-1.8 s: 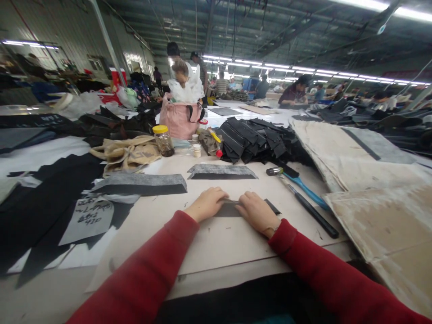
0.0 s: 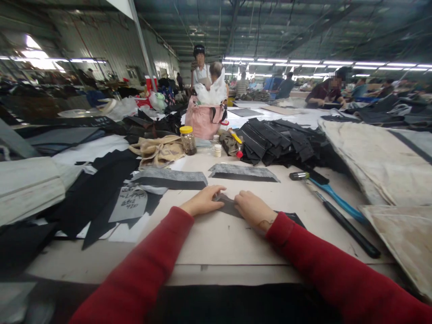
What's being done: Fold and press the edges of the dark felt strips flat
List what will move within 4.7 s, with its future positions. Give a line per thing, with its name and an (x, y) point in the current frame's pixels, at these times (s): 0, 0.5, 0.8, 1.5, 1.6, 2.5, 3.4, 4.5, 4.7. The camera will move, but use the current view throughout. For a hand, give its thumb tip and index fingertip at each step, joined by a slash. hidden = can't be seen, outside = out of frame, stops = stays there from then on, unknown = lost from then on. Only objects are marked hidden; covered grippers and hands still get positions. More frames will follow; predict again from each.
dark felt strip with folded edges: (255, 215) (262, 243) (259, 239) (261, 243) (260, 242) (263, 245) (262, 247) (260, 212) (259, 211)
left hand: (222, 205)/(226, 190) (232, 202)/(238, 193) (228, 196)/(232, 196) (227, 198)/(232, 201) (224, 198)/(227, 201) (236, 201)/(240, 199) (239, 201)/(240, 197) (227, 194)/(228, 198) (227, 194)/(229, 196)
right hand: (237, 207)/(237, 205) (240, 200)/(237, 196) (240, 200)/(234, 195) (242, 200)/(237, 202) (241, 200)/(238, 202) (248, 197)/(242, 197) (246, 207)/(248, 200) (236, 199)/(233, 197) (238, 199)/(233, 197)

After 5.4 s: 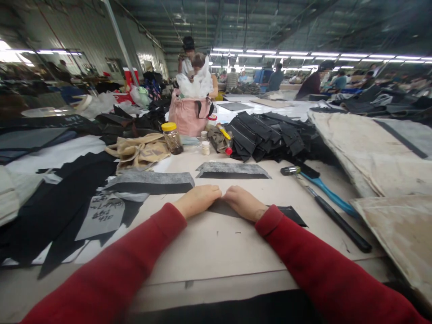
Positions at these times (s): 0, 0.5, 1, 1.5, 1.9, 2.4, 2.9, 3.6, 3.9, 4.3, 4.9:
dark felt strip with folded edges: (252, 212) (255, 212) (251, 216) (254, 216) (236, 201) (221, 188) (231, 147) hidden hidden hidden hidden
stack of grey-edged felt strips: (233, 172) (233, 172) (233, 172) (233, 172) (233, 172) (233, 172) (233, 172) (228, 171) (238, 175) (234, 177) (242, 175)
left hand: (215, 198)/(218, 201) (217, 201)/(216, 203) (222, 198)/(221, 201) (223, 199)/(224, 203) (214, 185)/(215, 189) (186, 171)/(187, 174) (179, 166)/(177, 157) (209, 187)/(214, 181) (224, 192)/(229, 188) (249, 181)/(253, 180) (227, 154)/(229, 155)
right hand: (227, 201)/(222, 203) (224, 204)/(227, 199) (227, 204)/(228, 198) (228, 200)/(229, 206) (234, 191)/(233, 197) (246, 187)/(246, 193) (254, 155)/(252, 157) (245, 177)/(245, 179) (253, 185)/(248, 188) (256, 178)/(251, 180) (252, 184)/(251, 185)

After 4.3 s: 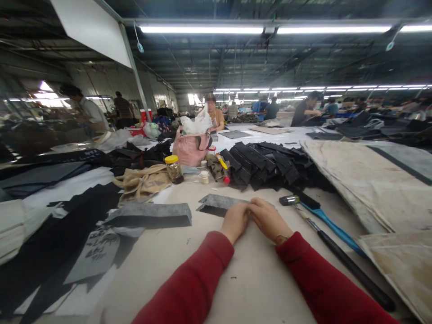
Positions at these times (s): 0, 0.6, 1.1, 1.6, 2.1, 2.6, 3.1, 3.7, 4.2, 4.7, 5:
dark felt strip with grey border: (231, 207) (226, 194) (146, 143) (230, 243) stops
stack of grey-edged felt strips: (231, 209) (240, 206) stops
left hand: (246, 213)/(250, 212) (223, 187)/(225, 187) (137, 152)/(136, 146) (238, 216)/(238, 220) (232, 218)/(233, 240) (235, 221)/(238, 239) (227, 225)/(227, 232) (182, 224)/(186, 221) (181, 227)/(183, 226) stops
right hand: (252, 211)/(247, 213) (249, 217)/(249, 217) (248, 216)/(249, 215) (260, 202)/(256, 202) (242, 227)/(237, 228) (242, 231)/(237, 233) (245, 225)/(239, 225) (221, 246)/(216, 247) (187, 234)/(189, 235) (183, 235)/(186, 237) (184, 231)/(184, 229)

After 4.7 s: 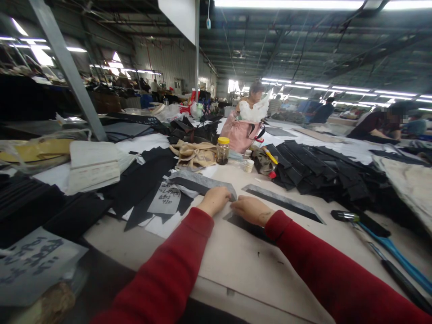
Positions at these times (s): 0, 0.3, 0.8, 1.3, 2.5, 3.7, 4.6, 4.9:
dark felt strip with plain back: (202, 184) (202, 184) (201, 184) (201, 184) hidden (282, 234) (276, 235) (273, 234)
left hand: (228, 198)/(231, 199) (227, 200)/(231, 201) (227, 200)/(229, 200) (218, 187)/(220, 188) unknown
right hand: (235, 209)/(234, 211) (235, 205)/(231, 204) (232, 206)/(232, 206) (235, 203)/(235, 207) (225, 218)/(219, 214) (325, 245)/(320, 249) (312, 246)/(323, 258) (312, 246)/(323, 258)

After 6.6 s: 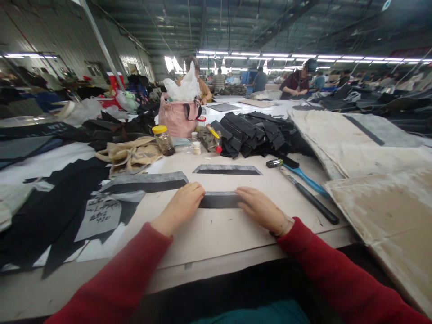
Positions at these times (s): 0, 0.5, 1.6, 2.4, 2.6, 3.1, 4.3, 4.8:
left hand: (202, 197)/(205, 200) (195, 201)/(199, 201) (255, 202)/(257, 197) (255, 200)/(259, 196) (256, 199)/(257, 197) (255, 200)/(252, 192) (243, 190)/(245, 190) (243, 190)/(245, 190)
right hand: (241, 205)/(234, 193) (253, 212)/(249, 201) (264, 201)/(259, 197) (267, 204)/(258, 201) (269, 207)/(260, 205) (274, 207)/(265, 206) (254, 187)/(249, 191) (253, 188)/(254, 191)

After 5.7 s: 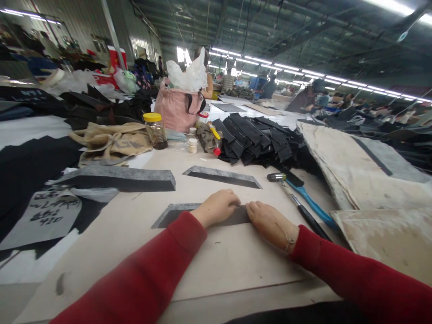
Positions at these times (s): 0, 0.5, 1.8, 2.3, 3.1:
dark felt strip with grey border: (206, 213) (207, 211) (212, 213) (215, 213) (210, 214)
left hand: (235, 206)/(240, 207) (233, 207)/(237, 211) (221, 206)/(226, 210) (204, 206)/(215, 206) (190, 205)/(201, 204)
right hand: (254, 216)/(250, 217) (255, 215)/(248, 215) (232, 213)/(231, 216) (228, 211)/(222, 206) (215, 212)/(211, 210)

